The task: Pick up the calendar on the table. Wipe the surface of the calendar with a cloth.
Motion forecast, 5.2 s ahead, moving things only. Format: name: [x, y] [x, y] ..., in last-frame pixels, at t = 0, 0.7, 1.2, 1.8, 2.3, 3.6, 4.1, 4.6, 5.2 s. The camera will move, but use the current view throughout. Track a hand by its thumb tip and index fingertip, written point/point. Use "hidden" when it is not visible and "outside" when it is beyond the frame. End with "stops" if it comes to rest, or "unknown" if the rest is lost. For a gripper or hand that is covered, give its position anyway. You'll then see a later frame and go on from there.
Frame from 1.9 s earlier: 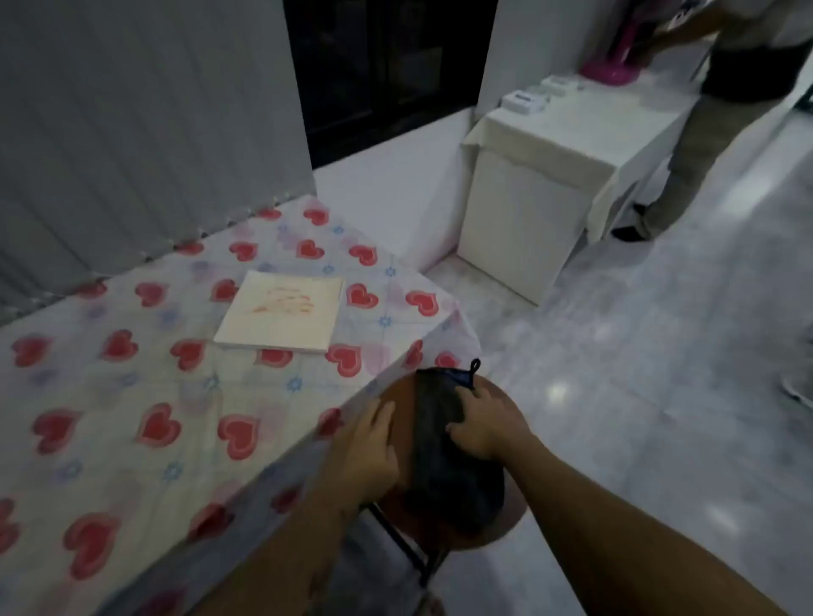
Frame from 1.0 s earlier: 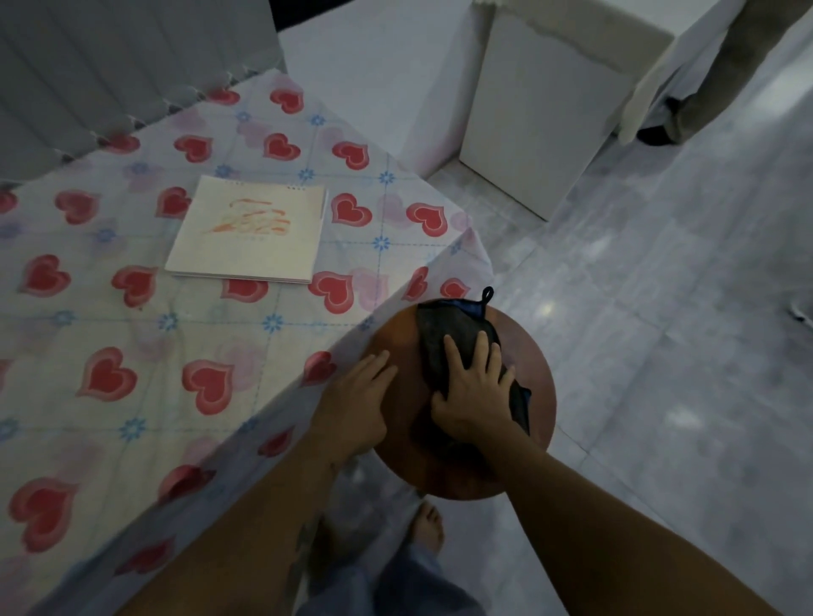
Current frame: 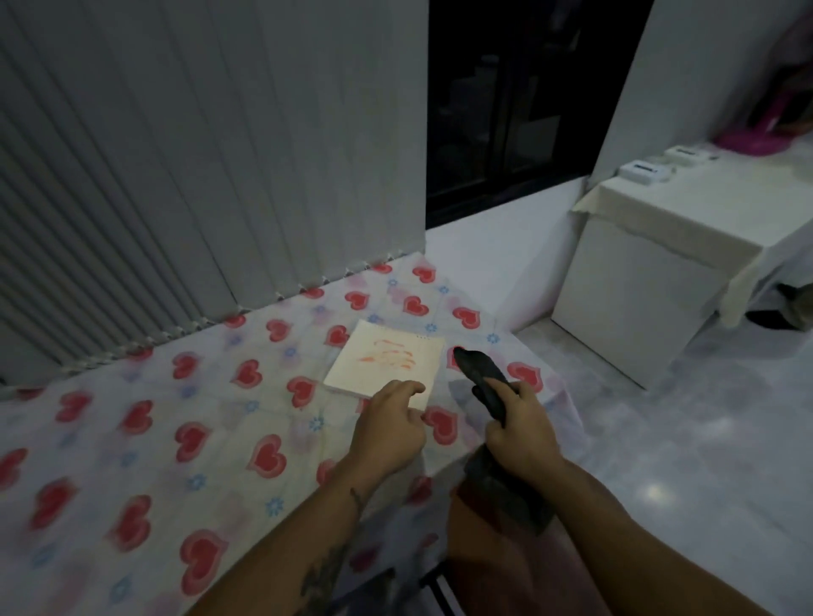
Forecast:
cream spiral-bound desk calendar: [386, 363] [388, 364] [391, 373] [391, 365] [385, 363] [312, 310] [143, 303] [108, 313] [78, 310]
dark cleaning cloth with loop: [500, 438] [436, 374] [429, 380] [424, 380] [416, 386] [343, 337] [205, 315] [201, 326] [139, 336]
left hand: [413, 410]/[422, 385] [361, 346]/[357, 327] [367, 340]/[371, 326] [367, 337]/[371, 319] [357, 336]/[363, 314] [250, 274]/[250, 235] [117, 264]/[75, 197] [46, 274]/[0, 216] [23, 258]/outside
right hand: [489, 420]/[485, 378] [428, 352]/[434, 324] [423, 364]/[430, 335] [419, 368]/[427, 335] [408, 367]/[419, 337] [340, 336]/[328, 297] [178, 292]/[165, 250] [178, 283]/[184, 242] [98, 306]/[90, 248]

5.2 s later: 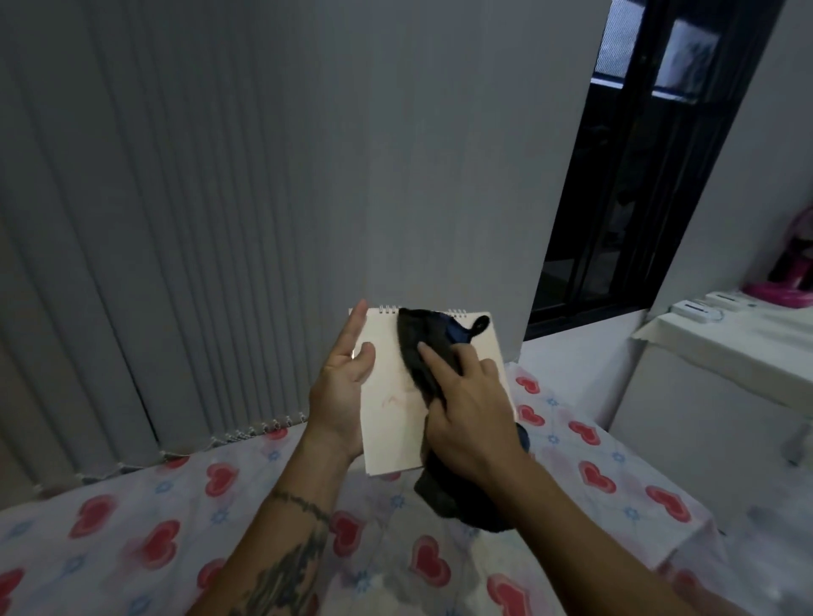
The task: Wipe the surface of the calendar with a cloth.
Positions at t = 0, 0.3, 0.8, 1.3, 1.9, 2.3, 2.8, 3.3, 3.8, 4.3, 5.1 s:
cream spiral-bound desk calendar: [413, 390] [406, 377] [416, 370] [409, 369] [411, 362] [399, 379] [405, 379] [416, 383] [399, 381] [410, 392] [411, 403]
dark cleaning cloth with loop: [457, 417] [444, 429] [422, 417] [423, 397] [405, 419] [441, 398] [417, 421] [423, 397] [460, 406] [460, 397] [457, 414]
left hand: [372, 344]/[372, 302] [347, 349]/[339, 305] [338, 343]/[340, 307] [345, 350]/[346, 315] [337, 346]/[342, 312] [333, 349]/[344, 318] [334, 352]/[342, 319] [354, 352]/[364, 319] [325, 354]/[337, 324] [350, 354]/[363, 324] [345, 372]/[356, 344]
right hand: [427, 388]/[422, 341] [441, 425]/[420, 388] [405, 407]/[394, 376] [409, 376]/[401, 345] [396, 416]/[372, 386] [439, 371]/[419, 349] [399, 441]/[382, 365] [417, 371]/[405, 323] [444, 380]/[431, 359] [439, 360]/[428, 337] [449, 374]/[447, 340]

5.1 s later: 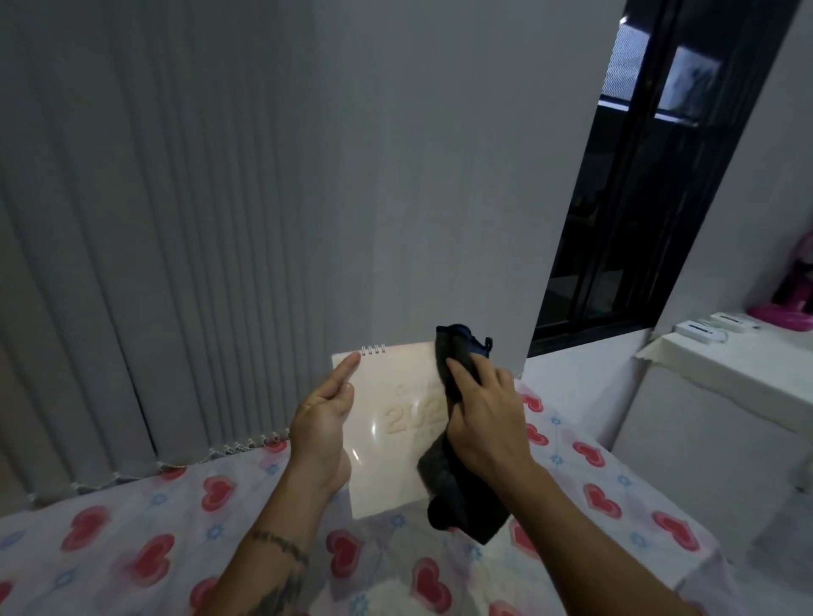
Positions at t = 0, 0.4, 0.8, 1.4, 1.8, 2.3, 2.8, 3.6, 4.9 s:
cream spiral-bound desk calendar: [417, 422] [413, 417] [422, 391] [434, 386] [410, 392] [417, 407] [428, 414] [425, 413] [434, 412]
dark cleaning cloth with loop: [462, 434] [469, 438] [414, 489] [428, 459] [468, 476] [484, 466] [484, 447] [499, 461] [512, 467]
left hand: [349, 388]/[362, 360] [345, 388]/[358, 361] [354, 368]/[362, 341] [365, 361]/[375, 329] [342, 366]/[353, 337] [347, 376]/[361, 347] [363, 381]/[378, 351] [355, 382]/[366, 354] [362, 379]/[370, 351]
right hand: [455, 393]/[454, 358] [466, 406]/[453, 372] [412, 482]/[389, 445] [403, 442]/[393, 383] [456, 455]/[425, 409] [480, 443]/[449, 407] [455, 402]/[440, 358] [483, 419]/[474, 376] [489, 427]/[477, 383]

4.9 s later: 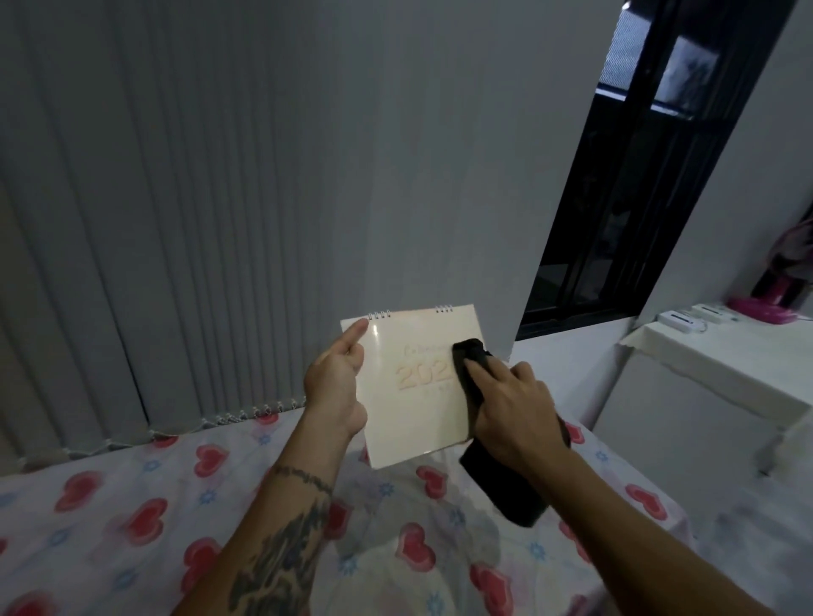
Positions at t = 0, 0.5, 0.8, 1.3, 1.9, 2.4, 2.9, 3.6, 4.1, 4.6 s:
cream spiral-bound desk calendar: [426, 381] [424, 355] [428, 355] [430, 367] [440, 382] [438, 378] [438, 387] [450, 358] [458, 386] [479, 420]
dark cleaning cloth with loop: [498, 434] [470, 462] [463, 474] [481, 454] [451, 425] [489, 440] [497, 455] [443, 494] [478, 473] [502, 474]
left hand: [357, 349]/[366, 321] [360, 335]/[362, 308] [365, 318]/[365, 302] [365, 335]/[381, 311] [377, 353]/[394, 327] [372, 349]/[383, 324] [377, 356]/[388, 332] [378, 342]/[386, 317] [396, 359]/[412, 335] [422, 386]/[435, 364]
right hand: [477, 397]/[467, 356] [473, 446]/[447, 406] [447, 459]/[426, 414] [449, 421]/[439, 370] [422, 398]/[416, 351] [472, 406]/[466, 357] [463, 437]/[459, 381] [444, 485]/[419, 433] [471, 446]/[455, 396] [494, 448]/[487, 402]

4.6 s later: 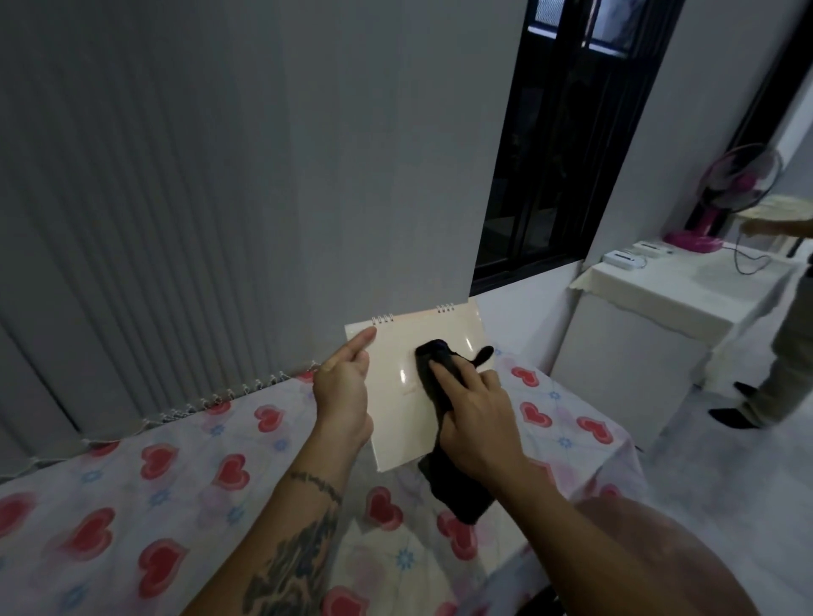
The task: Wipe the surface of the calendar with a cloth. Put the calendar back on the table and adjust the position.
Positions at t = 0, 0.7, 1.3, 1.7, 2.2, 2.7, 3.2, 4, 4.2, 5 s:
cream spiral-bound desk calendar: [419, 381] [404, 433] [390, 460] [400, 453] [395, 461] [375, 499] stops
dark cleaning cloth with loop: [452, 429] [493, 486] [490, 489] [491, 493] [493, 495] [489, 492] [495, 493] [551, 502] [603, 530] [685, 565]
left hand: [365, 354]/[375, 330] [344, 411]/[358, 387] [339, 449]/[348, 421] [348, 439]/[360, 412] [332, 452]/[342, 427] [328, 495]/[333, 474] [410, 463]/[416, 449] [533, 488]/[545, 462] [583, 517]/[591, 487] [657, 589]/[625, 542]
right hand: [442, 405]/[433, 360] [479, 456]/[468, 420] [479, 482]/[466, 443] [491, 486]/[471, 441] [494, 481]/[472, 444] [492, 487]/[479, 442] [501, 465]/[497, 453] [569, 496]/[568, 473] [631, 528]/[624, 499] [713, 610]/[716, 549]

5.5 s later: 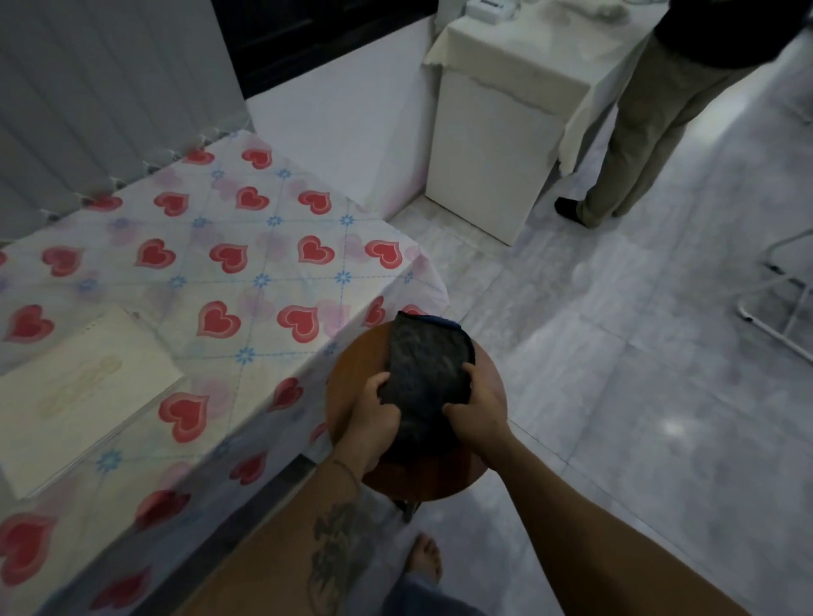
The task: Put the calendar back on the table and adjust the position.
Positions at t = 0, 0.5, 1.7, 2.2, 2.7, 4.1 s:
cream spiral-bound desk calendar: [79, 396] [79, 396] [79, 395] [78, 391] [54, 378] outside
dark cleaning cloth with loop: [427, 381] [424, 387] [364, 347] [364, 347] [364, 347] hidden
left hand: [391, 411]/[390, 372] [384, 444]/[382, 393] outside outside outside outside
right hand: [446, 408]/[460, 365] [441, 442]/[447, 409] [112, 356]/[129, 323] [94, 356]/[115, 322] [91, 334]/[113, 292] outside

